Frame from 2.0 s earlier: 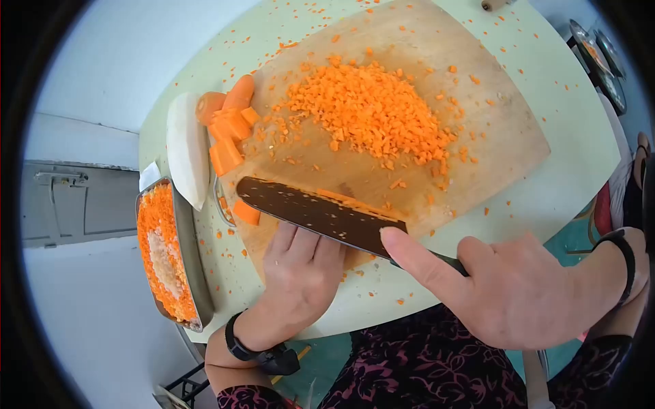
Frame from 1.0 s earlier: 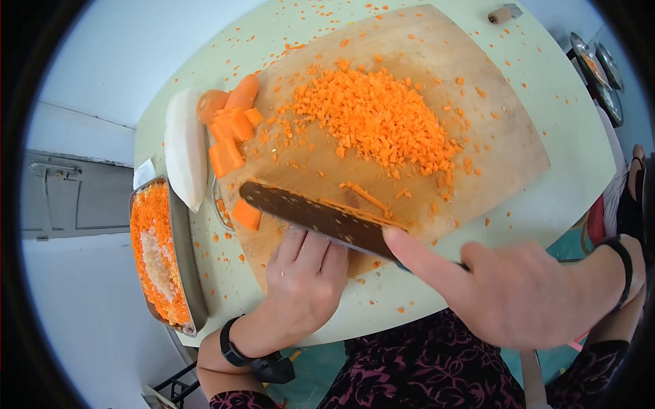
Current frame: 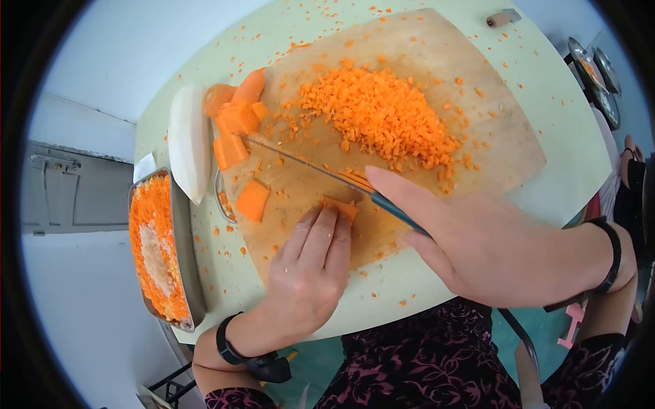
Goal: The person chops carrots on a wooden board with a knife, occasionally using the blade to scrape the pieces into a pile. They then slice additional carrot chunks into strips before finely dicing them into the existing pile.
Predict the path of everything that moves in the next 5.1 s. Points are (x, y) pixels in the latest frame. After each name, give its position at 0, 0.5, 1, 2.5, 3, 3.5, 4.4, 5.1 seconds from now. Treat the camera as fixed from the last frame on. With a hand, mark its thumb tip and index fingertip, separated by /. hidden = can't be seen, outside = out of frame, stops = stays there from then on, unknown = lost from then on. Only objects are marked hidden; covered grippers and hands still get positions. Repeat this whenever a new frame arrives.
large black knife with teal handle: (333, 176) (311, 211) (342, 223) (312, 195) (344, 222) (332, 210) (338, 218) (348, 143)
left hand: (335, 246)/(340, 219) (334, 260)/(342, 226) (336, 244)/(345, 219) (336, 246)/(341, 213) (334, 250)/(343, 221) (334, 254)/(337, 223) (335, 251)/(338, 222) (333, 248)/(340, 218)
right hand: (430, 254)/(381, 183) (427, 273)/(372, 221) (453, 293)/(418, 241) (416, 260)/(385, 203) (452, 291)/(422, 237) (431, 271)/(407, 214) (437, 288)/(418, 239) (447, 230)/(446, 209)

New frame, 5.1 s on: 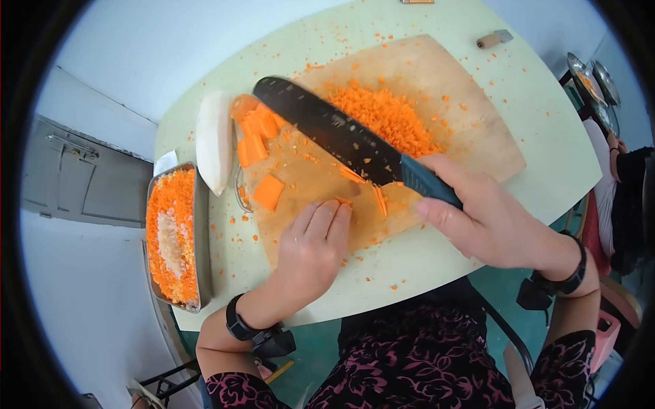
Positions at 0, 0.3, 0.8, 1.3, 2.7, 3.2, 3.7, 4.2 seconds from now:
large black knife with teal handle: (348, 140) (365, 136) (373, 142) (420, 112) (423, 123) stops
bunch of thin carrot strips: (363, 181) (363, 181) (363, 181) (363, 181) (344, 182) (343, 169) (342, 176) (365, 191)
left hand: (335, 233)/(341, 207) (329, 184)/(327, 180) (265, 135)/(332, 135) (354, 170)/(351, 148) (343, 191)/(344, 175) (335, 174)/(333, 160) (326, 165)/(328, 149) (354, 198)/(347, 194)
right hand: (420, 203)/(421, 191) (428, 178)/(410, 175) (435, 172)/(414, 171) (455, 149)/(443, 149) (444, 154)/(438, 161) unknown

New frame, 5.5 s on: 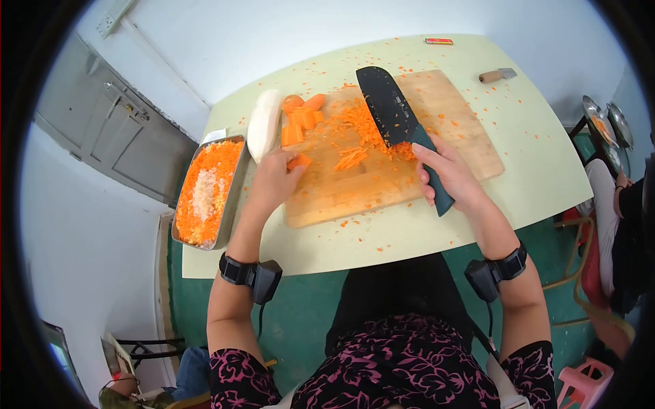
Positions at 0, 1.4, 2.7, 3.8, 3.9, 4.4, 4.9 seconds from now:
large black knife with teal handle: (396, 121) (370, 143) (361, 149) (353, 146) (353, 157) (350, 158) (347, 153)
left hand: (301, 165)/(295, 157) (347, 164)/(348, 162) stops
right hand: (413, 144)/(418, 154) (416, 191)/(406, 154) (405, 194)/(394, 160) (399, 200)/(389, 165) (399, 203)/(387, 168) (395, 203)/(387, 164) (394, 200)/(386, 163)

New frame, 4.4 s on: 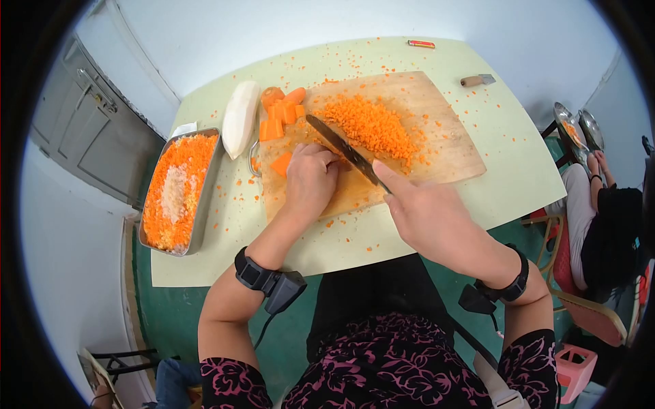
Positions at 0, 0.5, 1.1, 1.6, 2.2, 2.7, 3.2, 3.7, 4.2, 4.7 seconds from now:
bunch of thin carrot strips: (339, 158) (338, 158) (335, 160) (330, 161) (335, 161) (335, 162) (333, 163) (329, 163) (323, 161) (330, 161)
left hand: (331, 164)/(334, 160) (331, 161)/(330, 158) (329, 163)/(329, 159) (322, 165)/(326, 160) (322, 165)/(326, 165) (326, 167)/(328, 163) (327, 167)/(327, 164) (323, 162)/(324, 156) (319, 168)/(318, 159) (323, 167)/(325, 162)

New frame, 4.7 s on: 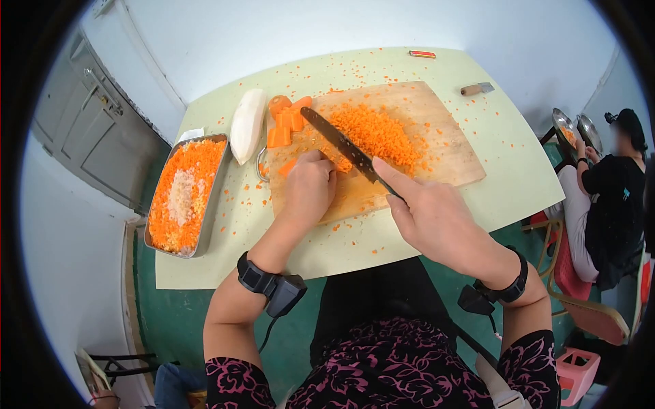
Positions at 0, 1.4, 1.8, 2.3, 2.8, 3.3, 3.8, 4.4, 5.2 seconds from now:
left hand: (330, 172)/(332, 168) (336, 171)/(338, 167) (328, 174)/(328, 165) (327, 167)/(322, 159) (324, 168)/(326, 163) (325, 166)/(323, 161) (330, 165)/(331, 159) (330, 167)/(329, 163) (332, 165)/(336, 156)
right hand: (393, 201)/(383, 164) (392, 198)/(381, 162) (393, 205)/(378, 172) (396, 198)/(384, 164) (393, 194)/(379, 159) (384, 197)/(372, 162) (389, 191)/(379, 156) (381, 196)/(371, 162) (397, 183)/(389, 148)

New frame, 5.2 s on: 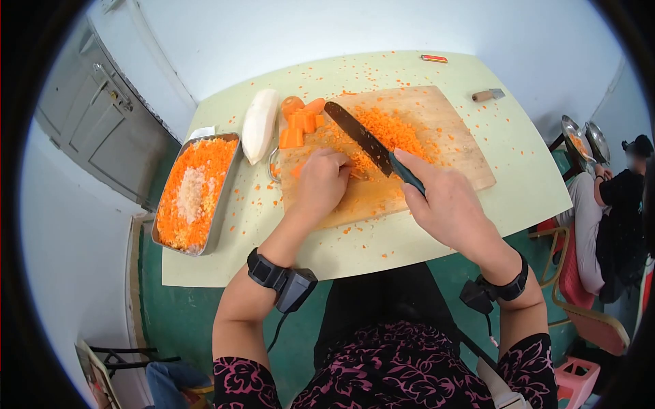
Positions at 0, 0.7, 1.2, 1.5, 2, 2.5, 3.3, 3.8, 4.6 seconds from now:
large black knife with teal handle: (369, 144) (354, 163) (360, 151) (358, 154) (368, 156) (373, 150) (375, 169) (369, 171) (367, 166)
flat carrot slice: (296, 172) (304, 169) (309, 168) (327, 166) (354, 175) (359, 175) (359, 169) stops
left hand: (344, 168)/(348, 159) (310, 161)/(307, 162) (306, 173)/(301, 163) (327, 174)/(319, 165) (341, 178)/(348, 168) (349, 187)/(350, 177) (354, 189)/(359, 177) stops
right hand: (410, 188)/(403, 153) (396, 210)/(389, 174) (399, 197)/(390, 164) (400, 198)/(391, 165) (413, 195)/(403, 165) (423, 192)/(407, 159) (435, 224)/(400, 182) (433, 224)/(401, 187) (430, 220)/(394, 180)

